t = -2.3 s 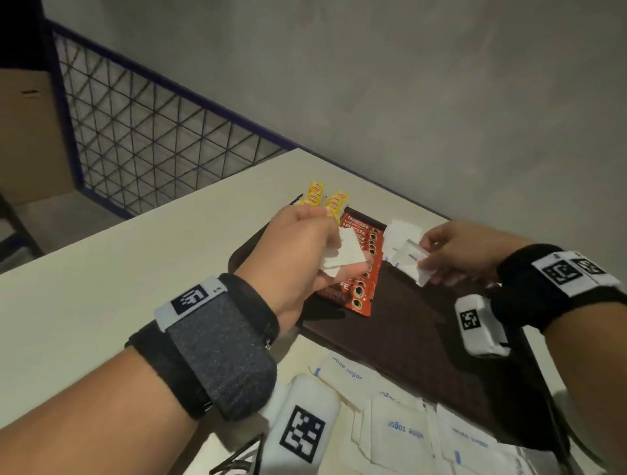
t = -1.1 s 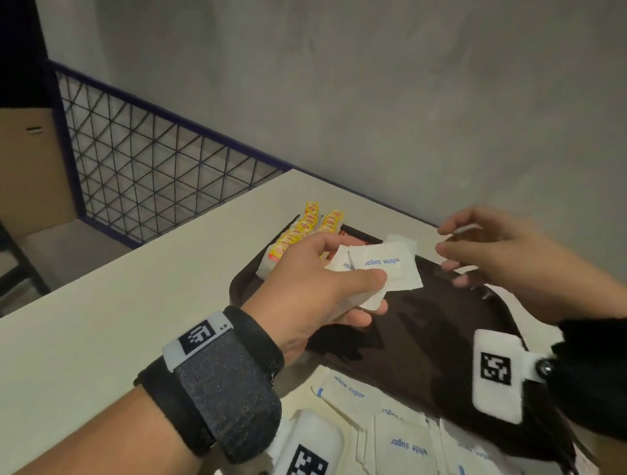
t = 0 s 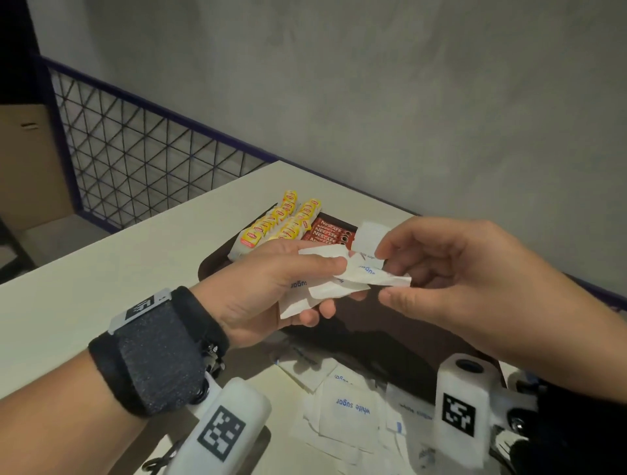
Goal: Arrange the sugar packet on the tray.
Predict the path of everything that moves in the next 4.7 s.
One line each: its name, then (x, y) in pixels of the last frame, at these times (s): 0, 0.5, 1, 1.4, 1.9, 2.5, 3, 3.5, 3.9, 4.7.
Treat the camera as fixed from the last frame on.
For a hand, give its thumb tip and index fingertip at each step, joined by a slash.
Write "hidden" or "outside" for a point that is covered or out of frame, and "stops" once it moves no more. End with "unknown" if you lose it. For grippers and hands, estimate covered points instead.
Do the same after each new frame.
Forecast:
white sugar packet: (374, 271) (388, 256) (379, 263) (403, 263) (374, 266) (368, 258) (360, 256) hidden hidden hidden
white sugar packet: hidden hidden hidden hidden (313, 249) (315, 249) (325, 248) (362, 291) (390, 276) (390, 280)
small stack of white sugar packets: (315, 284) (326, 291) (323, 283) (322, 275) (300, 270) (302, 271) (303, 277) (317, 300) (319, 308) (321, 298)
left hand: (349, 267)/(364, 269) (359, 286)/(367, 271) (354, 274)/(363, 265) (344, 267)/(350, 252) (316, 259)/(312, 220) (320, 258)/(316, 225) (328, 247)/(323, 231) (354, 287)/(360, 269) (358, 284)/(373, 277) (353, 282)/(361, 272)
right hand: (377, 296)/(374, 264) (396, 263)/(390, 243) (392, 246)/(384, 270) (413, 256)/(412, 269) (388, 262)/(388, 263) (368, 263)/(378, 245) (373, 219)/(376, 211) (351, 323)/(340, 293) (399, 280)/(390, 278) (402, 281)/(395, 286)

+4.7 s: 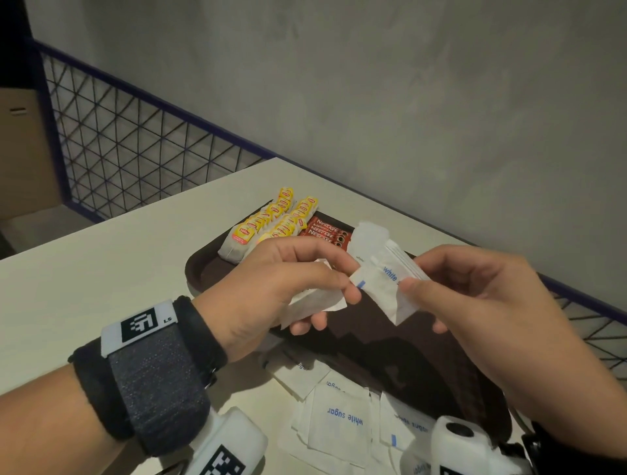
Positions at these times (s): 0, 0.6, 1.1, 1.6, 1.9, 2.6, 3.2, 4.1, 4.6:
white sugar packet: (390, 281) (367, 272) (364, 265) (361, 263) hidden hidden hidden hidden hidden
small stack of white sugar packets: (315, 298) (301, 258) (312, 249) (323, 253) (330, 262) (366, 252) (371, 267) (360, 272) (362, 274)
left hand: (350, 282)/(359, 272) (297, 273)/(317, 253) (313, 261)/(302, 225) (324, 264)/(327, 236) (326, 273)/(329, 232) (345, 258)/(345, 249) (316, 240)/(319, 232) (305, 235)/(308, 229) (301, 223)/(305, 217)
right hand: (403, 283)/(395, 288) (376, 268)/(374, 267) (379, 262)/(376, 250) (362, 256)/(337, 230) (338, 273)/(315, 229) (371, 253)/(368, 261) (381, 273)/(379, 272) (363, 263)/(380, 236) outside/(296, 379)

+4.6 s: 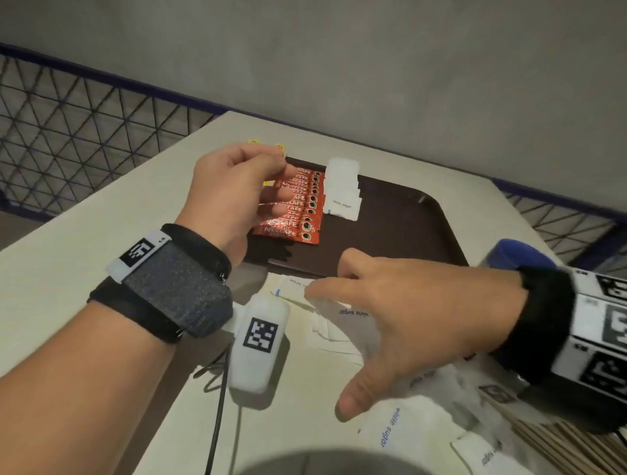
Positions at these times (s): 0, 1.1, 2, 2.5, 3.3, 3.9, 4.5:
bunch of white sugar packets: (343, 321) (347, 337) (365, 247) (368, 259) (378, 254) (376, 255) (355, 248)
white sugar packet: hidden hidden hidden hidden (408, 222) (393, 216) (410, 226)
left hand: (281, 162)/(284, 155) (294, 167)/(298, 164) (368, 195)/(384, 220) (391, 281)/(394, 245) (392, 251)/(404, 239) (395, 257)/(405, 231) (378, 250)/(386, 224)
right hand: (348, 419)/(308, 295) (359, 381)/(320, 328) (375, 246)/(356, 225) (395, 247)/(368, 245) (405, 238)/(391, 228) (413, 241)/(410, 226) (423, 230)/(423, 212)

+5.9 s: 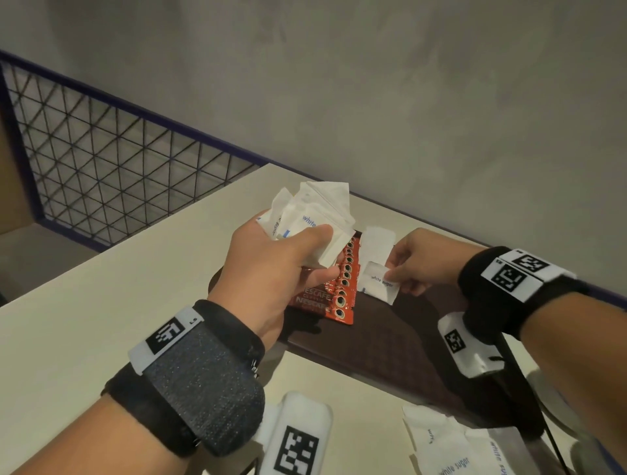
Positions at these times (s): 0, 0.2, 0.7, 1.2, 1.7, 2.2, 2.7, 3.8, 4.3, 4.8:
bunch of white sugar packets: (312, 220) (319, 227) (326, 240) (351, 246) (335, 238) (317, 228) (318, 223) (386, 283) (373, 276) (387, 281)
white sugar packet: (378, 282) (380, 283) (378, 287) (383, 288) (392, 289) hidden hidden hidden hidden hidden
white sugar packet: hidden hidden hidden (359, 259) (419, 265) (388, 298) (378, 295) hidden hidden hidden
white sugar packet: hidden hidden hidden hidden hidden hidden hidden (407, 317) (452, 332) (410, 334)
left hand: (331, 229)/(315, 210) (339, 237)/(321, 218) (329, 256)/(334, 230) (377, 268)/(359, 224) (341, 247)/(343, 223) (325, 236)/(321, 215) (328, 231)/(317, 211) (391, 287)/(396, 270) (388, 291)/(392, 264) (401, 300)/(412, 277)
right hand: (385, 275)/(389, 275) (386, 282)/(387, 271) (385, 275)/(381, 264) (403, 256)/(395, 246) (438, 274)/(434, 271) (404, 299)/(402, 294) (369, 302)/(382, 271) (430, 332)/(422, 313) (465, 345)/(451, 337) (429, 345)/(418, 342)

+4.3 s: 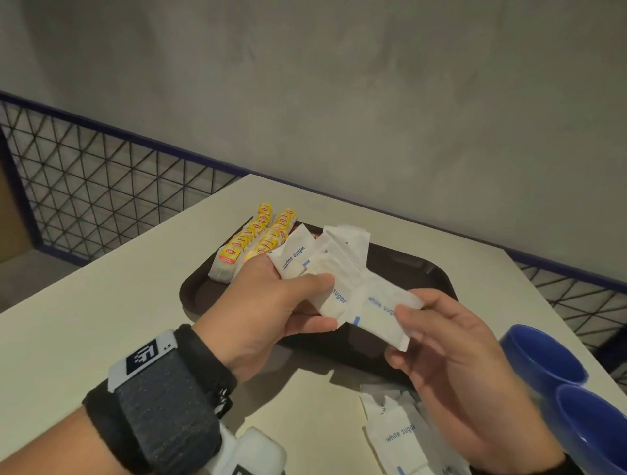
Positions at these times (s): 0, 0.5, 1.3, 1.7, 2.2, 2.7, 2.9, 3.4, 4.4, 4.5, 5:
bunch of white sugar packets: (318, 266) (329, 269) (322, 267) (272, 228) (260, 213) (266, 215) (267, 214) (276, 218) (305, 240) (299, 240) (268, 221)
white sugar packet: (386, 309) (354, 315) (366, 313) (362, 301) (346, 297) (344, 301) (345, 299) (341, 298) (336, 303) (336, 303) hidden
white sugar packet: hidden hidden hidden hidden hidden hidden hidden hidden (329, 270) (333, 274) (356, 302)
left hand: (331, 278)/(336, 255) (341, 285)/(352, 264) (336, 281)/(342, 261) (283, 233)/(281, 217) (271, 217)/(269, 207) (275, 220)/(273, 209) (277, 220)/(274, 208) (288, 224)/(285, 213) (313, 247)/(318, 235) (312, 251)/(312, 237) (282, 228)/(278, 216)
right hand: (395, 319)/(386, 314) (369, 323)/(361, 322) (379, 318)/(377, 322) (373, 307)/(377, 310) (357, 301)/(361, 296) (344, 308)/(353, 284) (339, 307)/(354, 277) (338, 295)/(350, 286) (342, 285)/(352, 294) (348, 286)/(364, 295) (371, 314)/(369, 309)

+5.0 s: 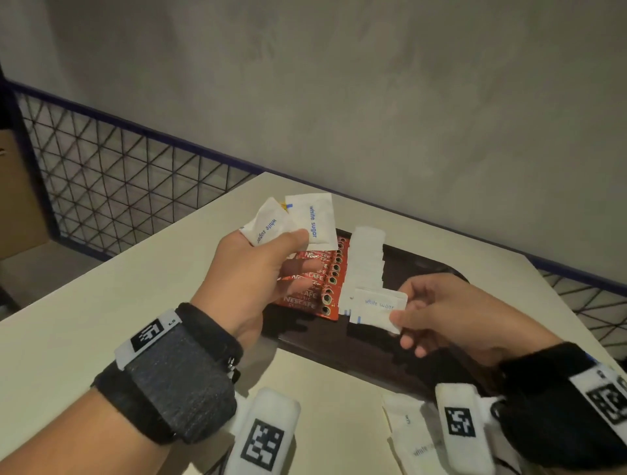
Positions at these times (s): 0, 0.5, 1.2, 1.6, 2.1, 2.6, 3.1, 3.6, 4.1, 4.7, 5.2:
bunch of white sugar packets: (293, 222) (297, 218) (321, 238) (351, 277) (421, 290) (423, 305) (423, 292) (433, 283) (425, 273) (417, 271) (410, 284)
white sugar packet: (378, 309) (367, 310) (365, 320) stops
left hand: (308, 230)/(302, 218) (311, 226)/(307, 218) (335, 246)/(330, 236) (366, 282)/(367, 274) (424, 277)/(423, 285) (430, 307)/(404, 294) (402, 300)/(413, 295) (410, 276)/(391, 242) (397, 277)/(399, 258) (395, 273)/(395, 257) (387, 247)/(401, 258)
right hand: (395, 322)/(392, 317) (379, 327)/(384, 321) (388, 251)/(399, 266) (390, 273)/(386, 280) (498, 230)/(503, 235) (440, 260)/(446, 251) (412, 268)/(408, 270) (418, 267)/(426, 249) (424, 256)/(423, 273) (424, 283)/(420, 256) (417, 296)/(414, 262)

